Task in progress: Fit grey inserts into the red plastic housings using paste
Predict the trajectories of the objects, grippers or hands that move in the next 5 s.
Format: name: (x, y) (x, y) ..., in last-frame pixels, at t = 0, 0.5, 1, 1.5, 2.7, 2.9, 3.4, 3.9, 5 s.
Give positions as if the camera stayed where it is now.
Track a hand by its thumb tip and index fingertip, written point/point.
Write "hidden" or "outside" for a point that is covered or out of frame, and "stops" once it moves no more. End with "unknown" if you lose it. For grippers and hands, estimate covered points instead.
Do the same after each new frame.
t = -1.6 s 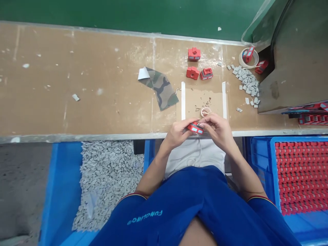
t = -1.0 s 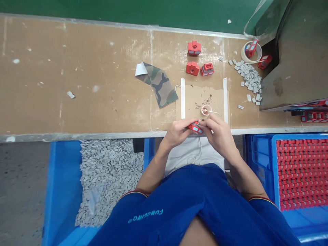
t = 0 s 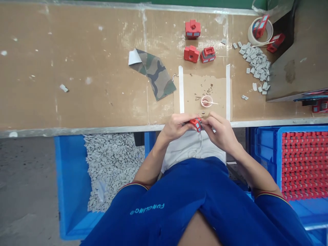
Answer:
red plastic housing: (196, 124) (195, 125) (193, 121) (195, 123) (195, 128) (194, 130) (194, 125) (194, 127) (193, 130)
small grey insert: (200, 122) (201, 125) (198, 120) (200, 122) (200, 128) (199, 131) (199, 127) (199, 128) (198, 131)
left hand: (197, 126)/(201, 119) (198, 130)/(200, 115) (198, 130)/(198, 114) (199, 126)/(199, 120) (199, 137)/(201, 125) (198, 138)/(199, 127) (196, 132)/(199, 116) (197, 134)/(200, 122) (192, 137)/(193, 123)
right hand: (202, 123)/(203, 130) (201, 125)/(199, 127) (199, 120)/(197, 122) (201, 123)/(202, 128) (202, 131)/(200, 134) (200, 133)/(201, 136) (201, 129)/(199, 132) (197, 132)/(203, 134) (198, 139)/(197, 135)

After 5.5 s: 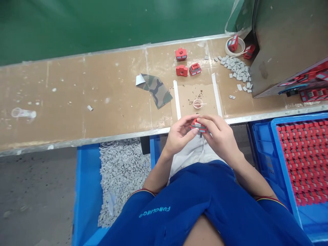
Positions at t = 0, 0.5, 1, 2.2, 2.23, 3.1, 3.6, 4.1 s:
red plastic housing: (198, 126) (203, 124) (202, 121) (201, 124) (202, 123) (224, 127) hidden hidden
red plastic housing: (182, 70) (182, 70) (182, 70) (182, 70) (182, 70) (182, 70) (174, 78) (171, 108)
left hand: (198, 132)/(199, 117) (200, 130)/(201, 126) (200, 126)/(203, 122) (197, 129)/(197, 124) (197, 130)/(197, 123) (203, 117)/(208, 98) (180, 82)/(174, 75) (179, 109)/(174, 99)
right hand: (204, 127)/(194, 121) (199, 131)/(199, 114) (200, 128)/(198, 112) (197, 129)/(195, 117) (198, 129)/(195, 117) (233, 131)/(230, 129) (295, 102)/(293, 102) (303, 97)/(301, 96)

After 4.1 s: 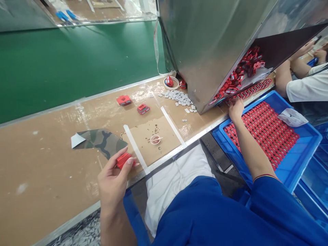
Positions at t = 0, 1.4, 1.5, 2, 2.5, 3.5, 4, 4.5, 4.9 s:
red plastic housing: (125, 161) (133, 162) (136, 161) (150, 158) (150, 157) (150, 157) (149, 158) (151, 161) (150, 162)
thin paste applicator stick: (158, 139) (154, 138) (153, 137) (159, 137) (158, 148) (158, 140) stops
small grey insert: hidden hidden hidden hidden hidden hidden (188, 110) (155, 153) (154, 155)
left hand: (135, 157)/(127, 148) (135, 166)/(142, 151) (138, 165)/(144, 153) (157, 157)/(154, 151) (157, 156)/(155, 152) (157, 157)/(155, 152) (157, 158)/(155, 152) (158, 162)/(154, 151) (158, 162)/(155, 152)
right hand: (230, 103)/(229, 102) (154, 138)/(154, 140) (154, 136)/(154, 137) (161, 134)/(166, 133) (156, 149)/(159, 147) (188, 113)/(185, 112) (191, 113)/(188, 114) (157, 151)/(156, 153) (157, 154)/(156, 158)

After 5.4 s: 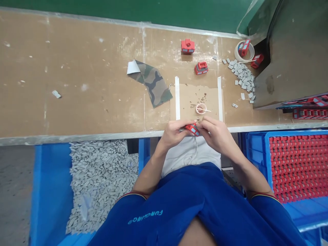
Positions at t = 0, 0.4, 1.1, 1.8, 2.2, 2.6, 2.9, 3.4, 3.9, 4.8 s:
red plastic housing: (193, 128) (193, 131) (192, 135) (191, 136) (193, 127) (192, 128) (193, 129) (192, 130) (204, 135) (294, 128)
small grey insert: (196, 126) (199, 130) (198, 134) (196, 138) (197, 131) (195, 132) (196, 134) (196, 134) hidden hidden
left hand: (195, 133)/(196, 123) (196, 136)/(198, 122) (195, 140)/(196, 128) (192, 141)/(195, 132) (195, 138)/(197, 122) (194, 137)/(197, 124) (195, 140)/(197, 126) (195, 138)/(197, 127) (199, 138)/(196, 130) (213, 133)/(212, 128)
right hand: (198, 127)/(198, 134) (199, 131)/(196, 133) (196, 136)/(197, 139) (196, 140)/(200, 145) (199, 132)/(199, 137) (197, 132)/(198, 140) (198, 135)/(197, 140) (197, 135)/(199, 141) (203, 140)/(207, 130) (282, 130)/(289, 127)

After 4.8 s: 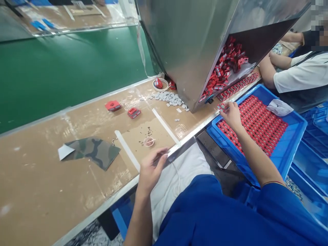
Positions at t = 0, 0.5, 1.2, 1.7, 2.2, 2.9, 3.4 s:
red plastic housing: (223, 107) (220, 99) hidden hidden hidden hidden hidden
red plastic housing: (113, 106) (113, 106) (113, 106) (113, 106) (113, 106) (90, 115) (209, 116)
red plastic housing: (134, 113) (134, 113) (134, 113) (134, 113) (134, 113) (106, 120) (217, 128)
left hand: (167, 154)/(168, 150) (152, 156)/(151, 154) (152, 159)/(153, 157) (144, 158)/(145, 159) (132, 118)/(122, 114) (78, 96)/(105, 117) (227, 133)/(214, 118)
right hand: (220, 113)/(221, 109) (217, 102)/(217, 99) (199, 119)/(199, 121) (213, 62)/(215, 69) (200, 70)/(201, 74) (226, 121)/(223, 119) (232, 106)/(208, 106)

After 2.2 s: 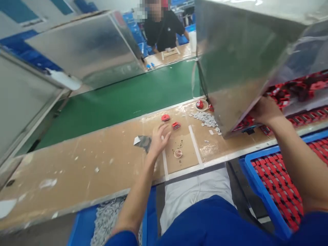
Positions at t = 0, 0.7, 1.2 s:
red plastic housing: (166, 118) (152, 125) (235, 155)
red plastic housing: (176, 126) (158, 131) (241, 174)
left hand: (173, 131)/(168, 126) (149, 116)/(158, 128) (253, 186)/(243, 158)
right hand: (241, 99)/(242, 103) (256, 169)/(256, 162) (266, 159)/(237, 145)

